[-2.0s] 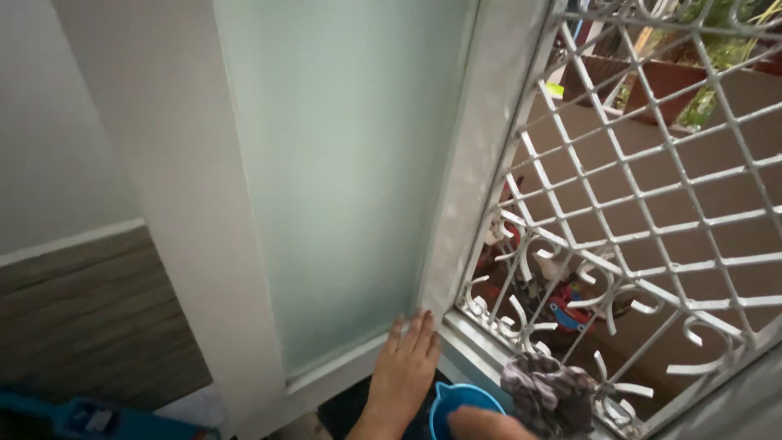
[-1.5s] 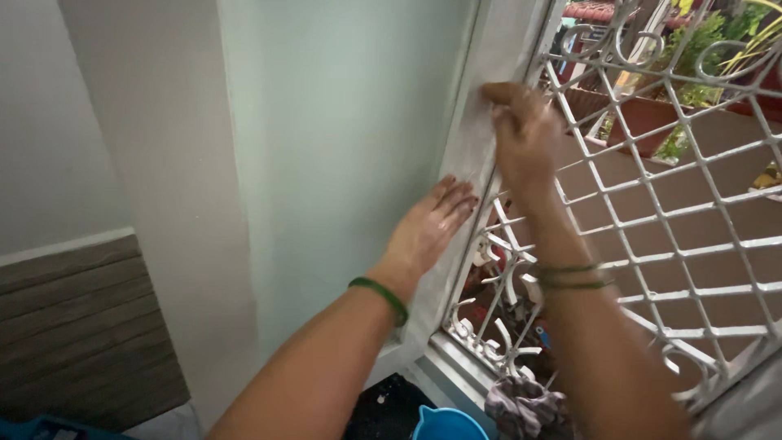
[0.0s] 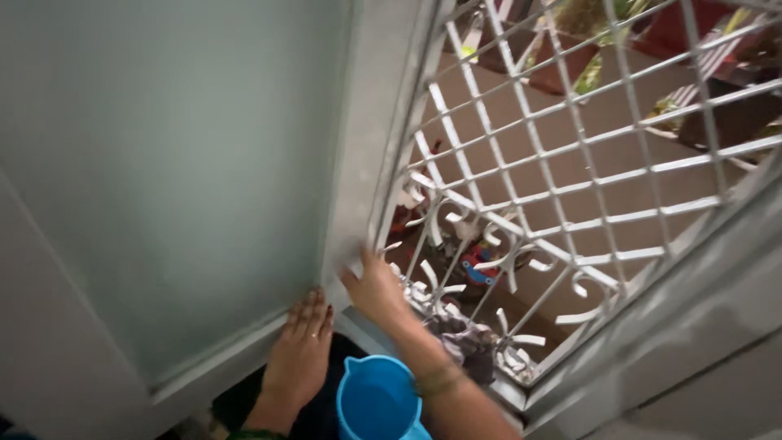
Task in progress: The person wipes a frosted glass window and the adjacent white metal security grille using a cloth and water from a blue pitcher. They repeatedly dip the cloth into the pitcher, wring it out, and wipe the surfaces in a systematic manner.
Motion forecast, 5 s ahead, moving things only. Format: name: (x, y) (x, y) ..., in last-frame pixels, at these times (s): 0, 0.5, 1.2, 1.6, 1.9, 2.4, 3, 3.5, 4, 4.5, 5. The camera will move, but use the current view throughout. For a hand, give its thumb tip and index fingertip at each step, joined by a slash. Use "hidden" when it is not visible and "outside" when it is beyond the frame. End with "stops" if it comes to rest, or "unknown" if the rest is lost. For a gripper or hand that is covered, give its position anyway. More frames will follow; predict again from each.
left hand: (325, 341)/(330, 302) (323, 333)/(329, 314) (233, 396)/(230, 385) (222, 397)/(225, 377) (279, 367)/(277, 336) (304, 341)/(301, 319) (70, 105)/outside outside outside outside (326, 299)/(341, 257)
right hand: (346, 262)/(369, 246) (369, 426)/(371, 427) (243, 372)/(239, 362) (292, 339)/(269, 327) (399, 409)/(406, 411) unknown

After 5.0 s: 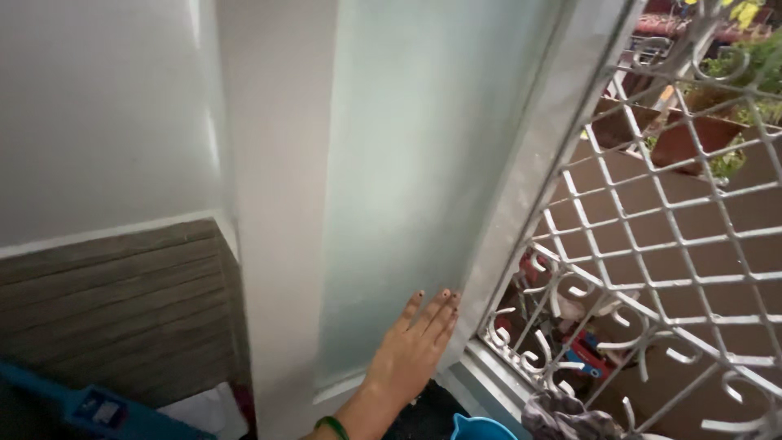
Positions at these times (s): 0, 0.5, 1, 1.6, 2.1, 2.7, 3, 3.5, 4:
purple-grey checked cloth: (568, 419) (568, 419) (568, 419) (568, 419) (568, 419) outside (592, 375) (498, 381) (497, 410)
left hand: (437, 348)/(453, 310) (424, 349)/(454, 307) (405, 371)/(419, 338) (353, 433)/(354, 404) (380, 419)/(387, 396) outside outside/(517, 388) (465, 369)/(478, 347) outside/(438, 391)
right hand: (517, 396)/(516, 395) (486, 287)/(491, 272) (489, 154)/(536, 146) (436, 334)/(457, 340) (426, 340)/(422, 331) (561, 439)/(558, 421) (603, 368)/(595, 344) outside/(489, 380) (510, 428)/(503, 380)

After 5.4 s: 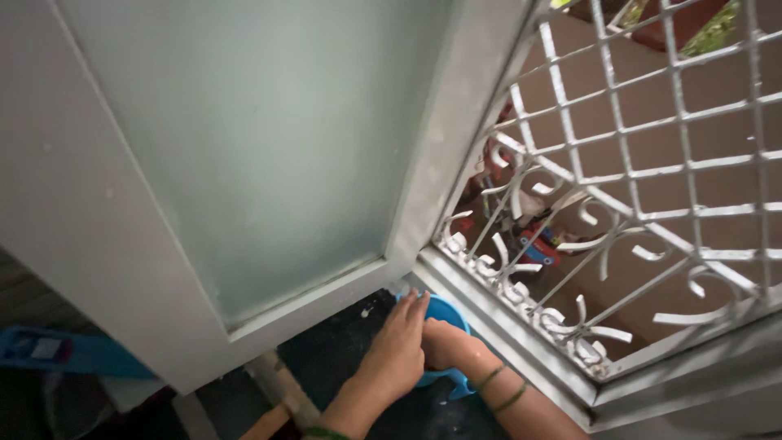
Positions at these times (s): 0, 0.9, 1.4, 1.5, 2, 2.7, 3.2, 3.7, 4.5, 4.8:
purple-grey checked cloth: hidden (442, 299) (430, 320) (428, 326) (438, 338) (432, 329) (444, 314) (448, 321) (434, 328) (467, 314)
left hand: (412, 341)/(420, 291) (435, 308)/(420, 237) (422, 307)/(425, 284) (423, 311)/(411, 280) (415, 337)/(444, 310) (422, 340)/(418, 328) (427, 343)/(444, 305) (429, 310)/(433, 305) (424, 349)/(429, 316) (438, 333)/(450, 295)
right hand: (422, 351)/(415, 343) (460, 300)/(444, 296) (455, 299)/(423, 296) (439, 308)/(416, 302) (433, 334)/(426, 334) (437, 338)/(438, 315) (443, 342)/(440, 321) (442, 347)/(449, 349) (443, 329)/(437, 302) (450, 343)/(450, 334)

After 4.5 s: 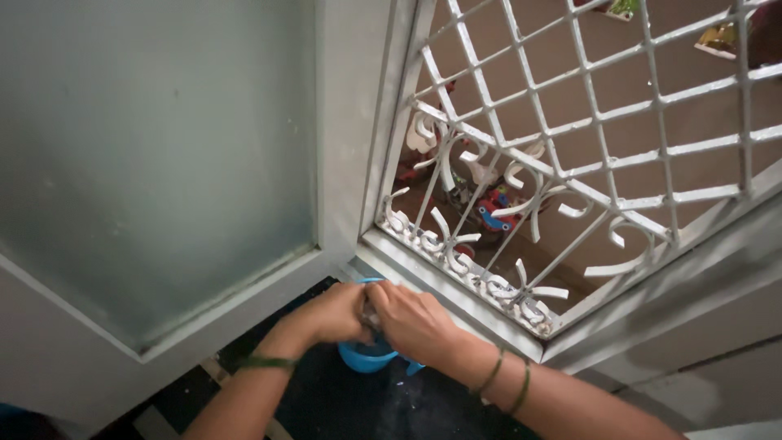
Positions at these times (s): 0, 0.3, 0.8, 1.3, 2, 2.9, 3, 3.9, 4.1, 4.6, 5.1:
purple-grey checked cloth: (370, 318) (399, 300) (388, 322) (377, 333) (375, 301) (334, 385) (319, 409) (309, 303) (343, 273) outside outside
left hand: (367, 340)/(373, 306) (375, 322)/(382, 283) (372, 322)/(375, 313) (364, 344)/(365, 333) (363, 308)/(363, 272) (285, 335)/(275, 301) (284, 349)/(284, 311) (288, 245)/(301, 230) (309, 195)/(324, 186) outside unknown
right hand: (384, 318)/(376, 291) (392, 331)/(393, 321) (390, 345)/(399, 335) (389, 339)/(394, 321) (385, 335)/(397, 293) (412, 385)/(395, 335) (392, 392)/(373, 342) (351, 261)/(353, 242) (385, 218)/(369, 220) outside outside

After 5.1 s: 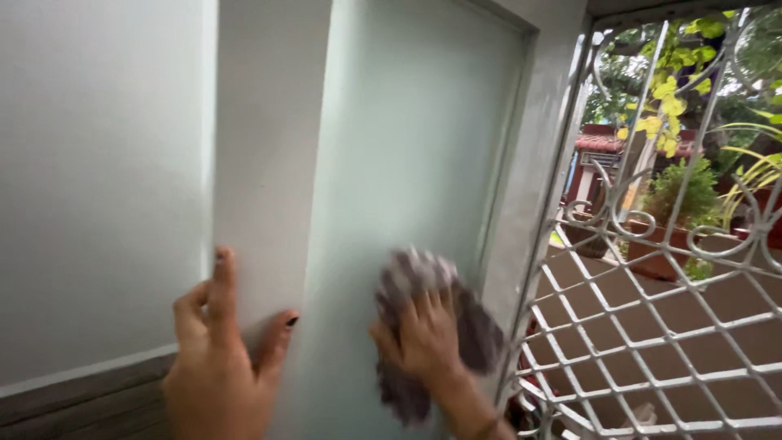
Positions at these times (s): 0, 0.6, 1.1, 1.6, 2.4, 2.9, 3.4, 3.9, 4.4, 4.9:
purple-grey checked cloth: (428, 320) (321, 373) (338, 239) (388, 299) (494, 263) (489, 398) (518, 283) outside (391, 408) outside
left hand: (294, 320)/(218, 248) (171, 301)/(238, 260) (177, 305)/(292, 291) (282, 374)/(221, 322) (395, 402)/(404, 350) (401, 404)/(413, 355) outside/(431, 402) outside outside outside/(254, 426)
right hand: (384, 313)/(409, 260) (314, 263)/(325, 232) (341, 353)/(319, 358) (359, 317)/(363, 287) (456, 258)/(478, 224) (456, 393)/(461, 352) (512, 242)/(551, 229) (474, 431)/(505, 427) (415, 352)/(447, 324) outside

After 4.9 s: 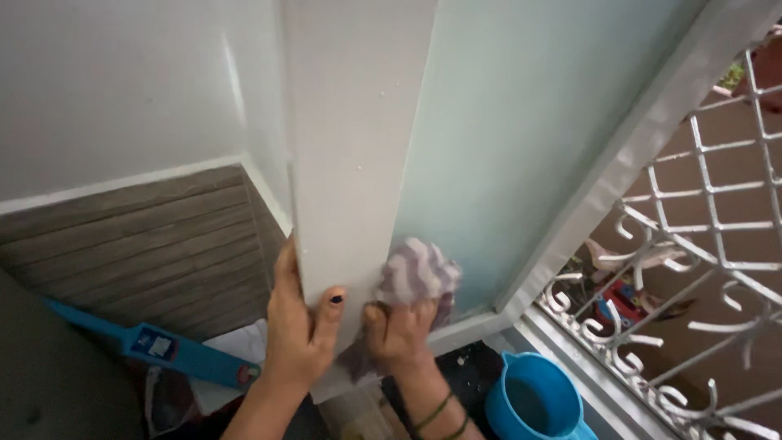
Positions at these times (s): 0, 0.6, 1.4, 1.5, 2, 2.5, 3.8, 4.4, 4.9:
purple-grey checked cloth: (412, 287) (393, 323) (420, 363) (425, 369) (446, 353) (565, 371) (469, 320) (449, 351) (380, 371)
left hand: (339, 287)/(297, 231) (308, 293)/(321, 242) (367, 385)/(363, 351) (386, 404)/(394, 369) (391, 399)/(391, 357) (506, 438)/(496, 376) (419, 379)/(418, 341) (408, 389)/(413, 350) (325, 363)/(310, 315)
right hand: (376, 293)/(399, 257) (321, 357)/(327, 315) (417, 377)/(411, 362) (407, 374)/(408, 358) (447, 354)/(449, 332) (576, 344)/(598, 310) (457, 340)/(467, 321) (452, 362)/(456, 342) (364, 374)/(365, 354)

